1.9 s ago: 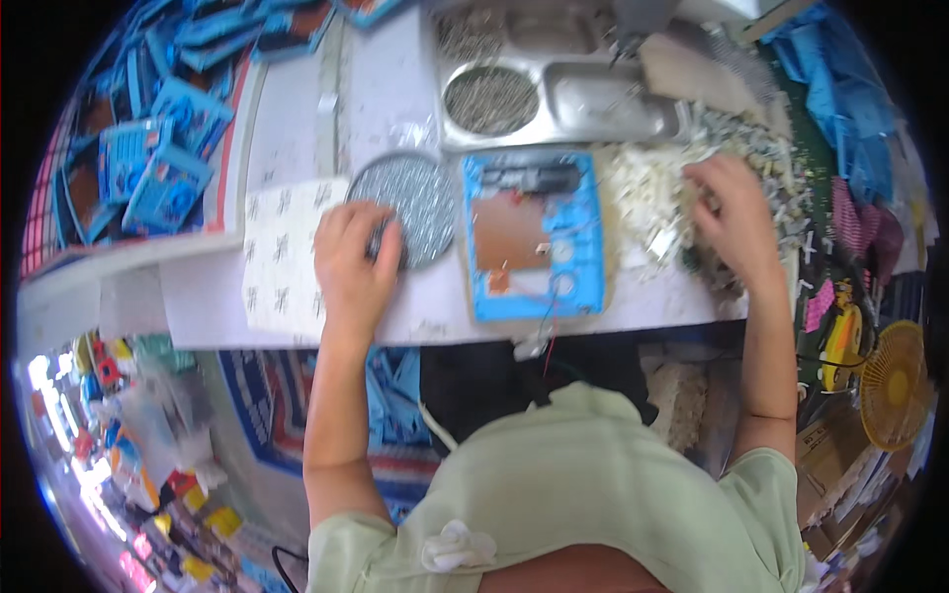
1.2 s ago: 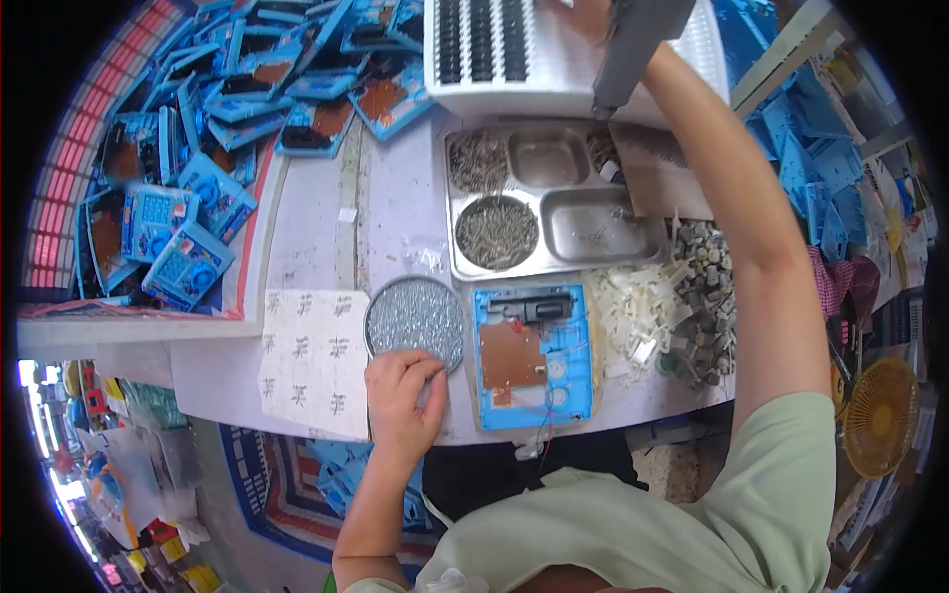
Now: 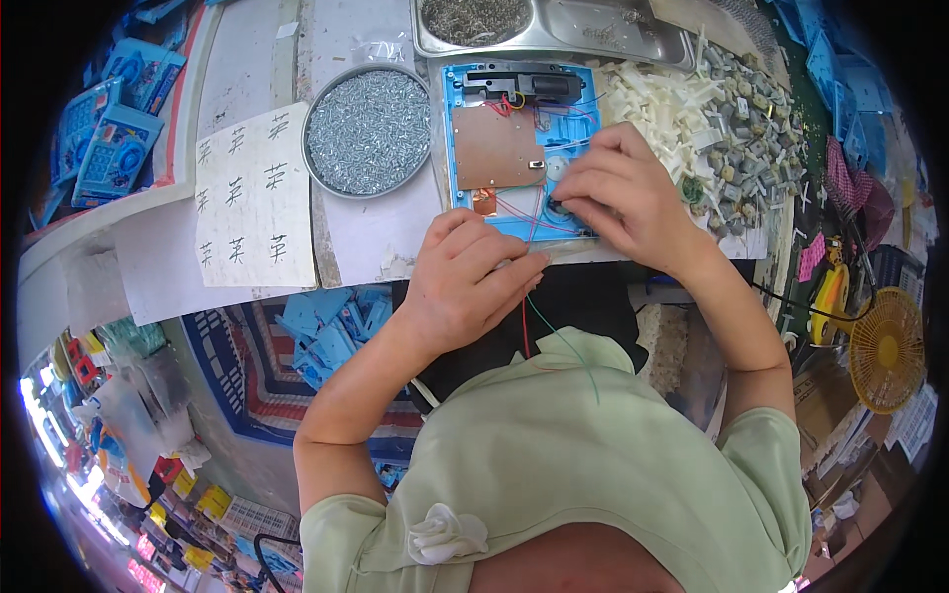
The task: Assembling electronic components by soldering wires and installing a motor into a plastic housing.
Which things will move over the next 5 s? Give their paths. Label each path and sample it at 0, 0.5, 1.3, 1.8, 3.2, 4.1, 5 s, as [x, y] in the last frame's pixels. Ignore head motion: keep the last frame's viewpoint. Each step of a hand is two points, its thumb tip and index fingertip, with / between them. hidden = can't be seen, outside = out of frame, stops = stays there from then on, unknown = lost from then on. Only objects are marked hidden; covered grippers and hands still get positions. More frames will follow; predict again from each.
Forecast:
thin red and green wires: [529, 304] [497, 238] [484, 255] [484, 283] [494, 267] stops
left hand: [527, 276]/[540, 262] [484, 272]/[498, 253] [488, 307]/[483, 294] [477, 265]/[477, 246] [580, 32]/[575, 20] outside outside/[600, 23]
right hand: [574, 207]/[568, 188] [565, 217]/[556, 196] [492, 259]/[487, 228] [573, 194]/[575, 165] [759, 165]/[758, 149] [629, 9]/[636, 1] outside/[628, 20]

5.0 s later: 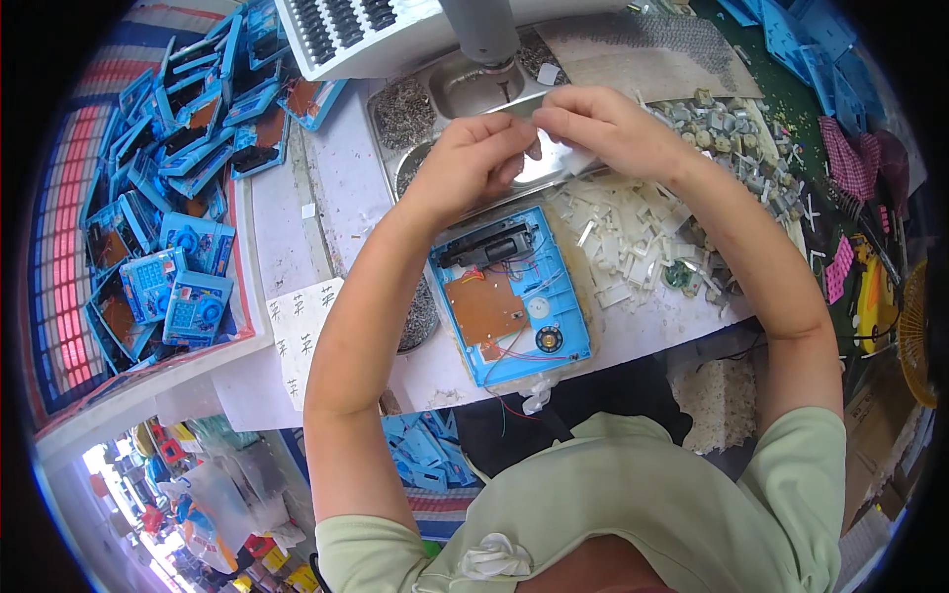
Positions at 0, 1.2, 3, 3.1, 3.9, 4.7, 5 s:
white cross-shaped plastic part: hidden [597, 171] hidden hidden hidden [574, 191] [589, 188]
tangled bunch of small metal springs: [534, 129] [513, 151] [518, 139] [518, 137] [519, 143] [507, 136] [511, 142]
left hand: [528, 128]/[534, 154] [516, 125]/[520, 161] [509, 126]/[506, 158] [505, 122]/[507, 155] [514, 134]/[507, 161] [492, 128]/[501, 173] [519, 153]/[510, 168]
right hand: [535, 115]/[557, 138] [546, 124]/[565, 151] [535, 143]/[535, 127] [533, 138]/[536, 124] [538, 154]/[540, 144] [524, 136]/[526, 131] [520, 136]/[539, 152]

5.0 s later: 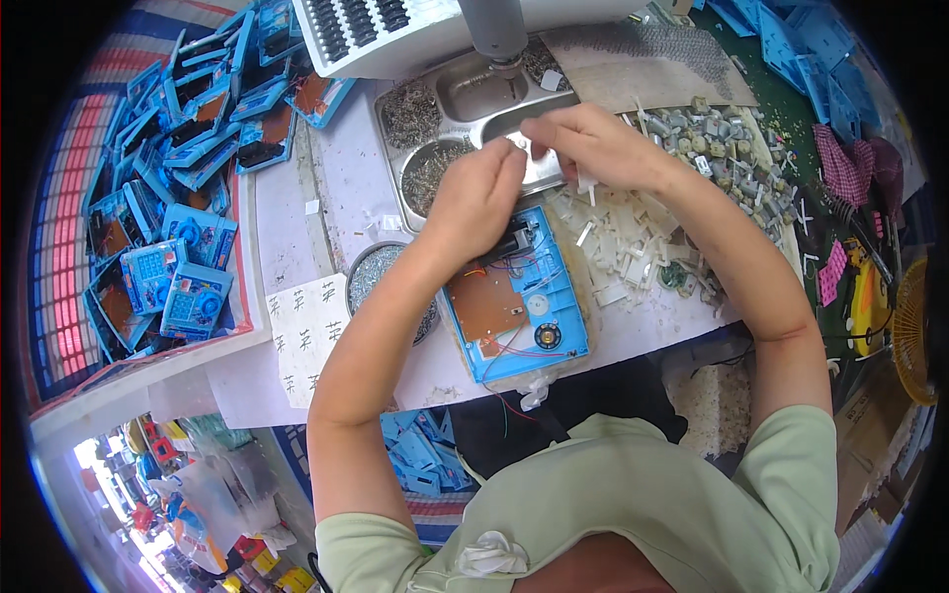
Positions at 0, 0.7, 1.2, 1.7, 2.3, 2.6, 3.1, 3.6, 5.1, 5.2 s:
white cross-shaped plastic part: [590, 188] [587, 194] [576, 168] [601, 163] [626, 160] [617, 161] [615, 166] [624, 164] [612, 163] [613, 162]
tangled bunch of small metal springs: [517, 142] [527, 157] [508, 129] [570, 120] [553, 129] [547, 130] [552, 125] [562, 123] stops
left hand: [524, 153]/[515, 168] [531, 163]/[519, 200] [499, 118]/[491, 169] [550, 131]/[545, 124] [546, 143]/[537, 132] [536, 137]/[531, 145] [544, 121]/[527, 150] [549, 117]/[536, 163] [554, 105]/[555, 140] [552, 106]/[550, 146]
right hand: [525, 137]/[543, 153] [528, 148]/[538, 164] [512, 113]/[529, 124] [625, 67]/[625, 67] [573, 107]/[587, 141] [552, 117]/[551, 144] [564, 124]/[570, 131] [569, 118]/[562, 131] [571, 119]/[566, 122] [570, 133]/[565, 121]

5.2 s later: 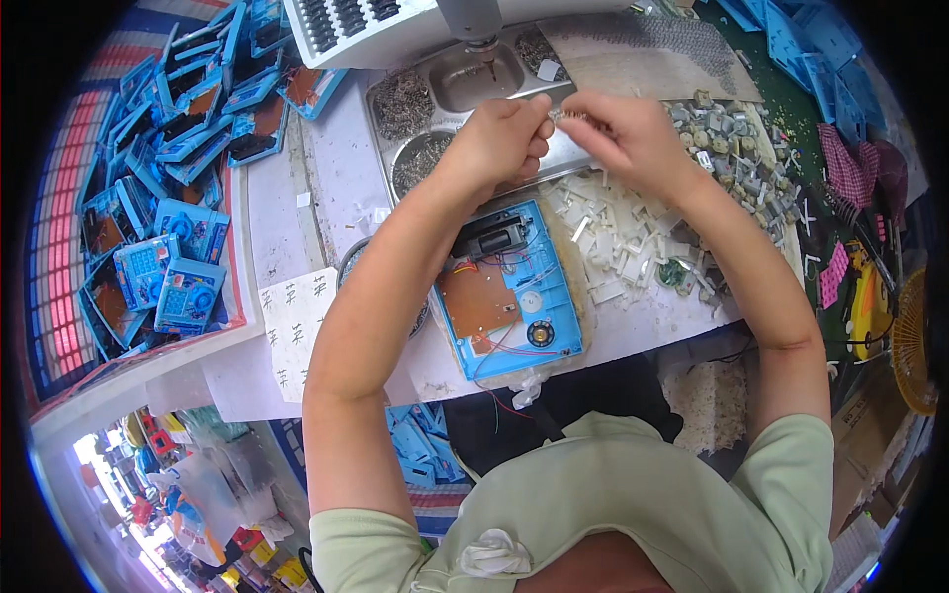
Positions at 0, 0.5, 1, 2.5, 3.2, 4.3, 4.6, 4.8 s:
white cross-shaped plastic part: [611, 156] [618, 152] [635, 158] hidden [638, 165] hidden hidden [628, 182]
tangled bunch of small metal springs: [560, 114] [563, 103] [574, 128] [571, 111] [555, 117] [534, 139] [533, 146] [535, 150]
left hand: [548, 97]/[546, 138] [554, 96]/[543, 139] [576, 145]/[559, 130] [533, 103]/[542, 132] [555, 140]/[543, 134] [521, 126]/[534, 157] [525, 132]/[536, 159] [534, 134]/[540, 152]
right hand: [567, 125]/[562, 113] [573, 103]/[567, 114] [579, 109]/[579, 141] [570, 117]/[571, 111] [580, 107]/[583, 140] [553, 130]/[551, 124] [558, 138]/[553, 120] [552, 143]/[557, 146]

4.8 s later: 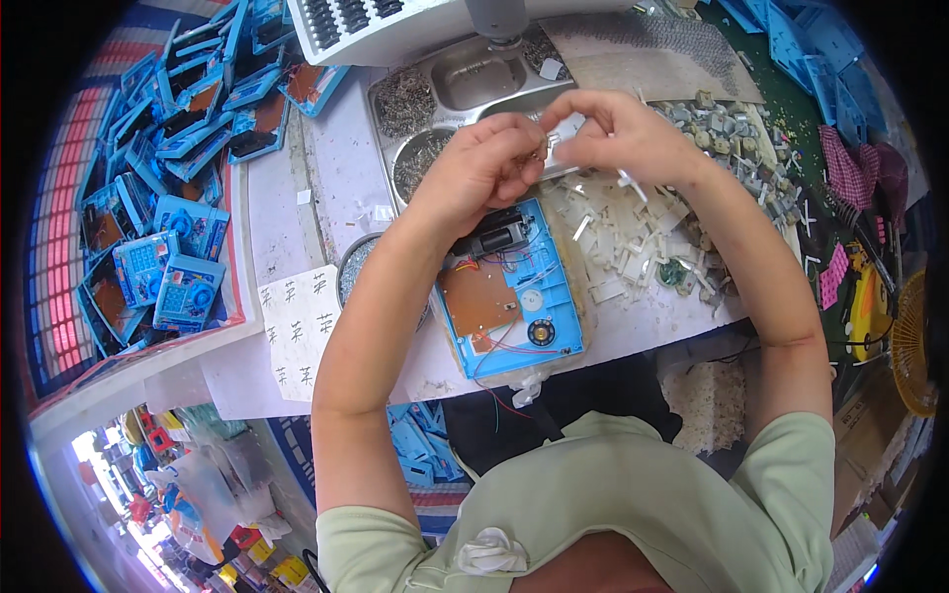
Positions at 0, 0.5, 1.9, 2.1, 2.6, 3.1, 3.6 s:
white cross-shaped plastic part: [630, 181] [612, 165] hidden hidden [611, 140] hidden hidden
tangled bunch of small metal springs: [537, 148] [535, 122] [538, 131] [534, 127] [540, 98] hidden hidden
left hand: [536, 132]/[542, 150] [549, 124]/[544, 121] [528, 121]/[532, 131] [527, 120]/[529, 125] [536, 106]/[529, 116] [542, 144]/[533, 138] [563, 189]/[577, 180]
right hand: [555, 141]/[559, 144] [546, 101]/[562, 144] [557, 114]/[556, 108] [565, 111]/[568, 108] [552, 77]/[561, 110] [585, 124]/[577, 102] [624, 194]/[622, 186]

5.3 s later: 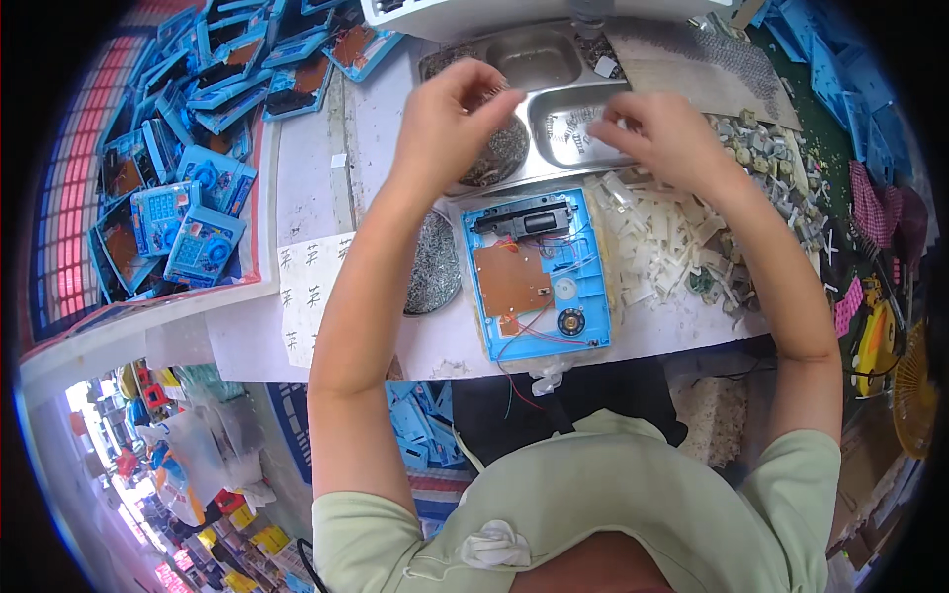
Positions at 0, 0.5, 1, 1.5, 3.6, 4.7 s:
white cross-shaped plastic part: hidden [645, 141] [654, 152] [663, 164] [633, 158] [637, 164]
small clump of metal springs: [497, 92] [576, 95] [556, 114] [576, 111] [576, 132] [585, 109]
left hand: [522, 100]/[507, 94] [575, 98]/[574, 110] [564, 92]/[576, 116] [591, 120]/[594, 140] [577, 109]/[577, 138] [578, 116]/[573, 121]
right hand: [606, 126]/[619, 128] [593, 84]/[601, 106] [605, 111]/[612, 90] [596, 108]/[594, 134] [603, 95]/[614, 117] [591, 100]/[600, 135]

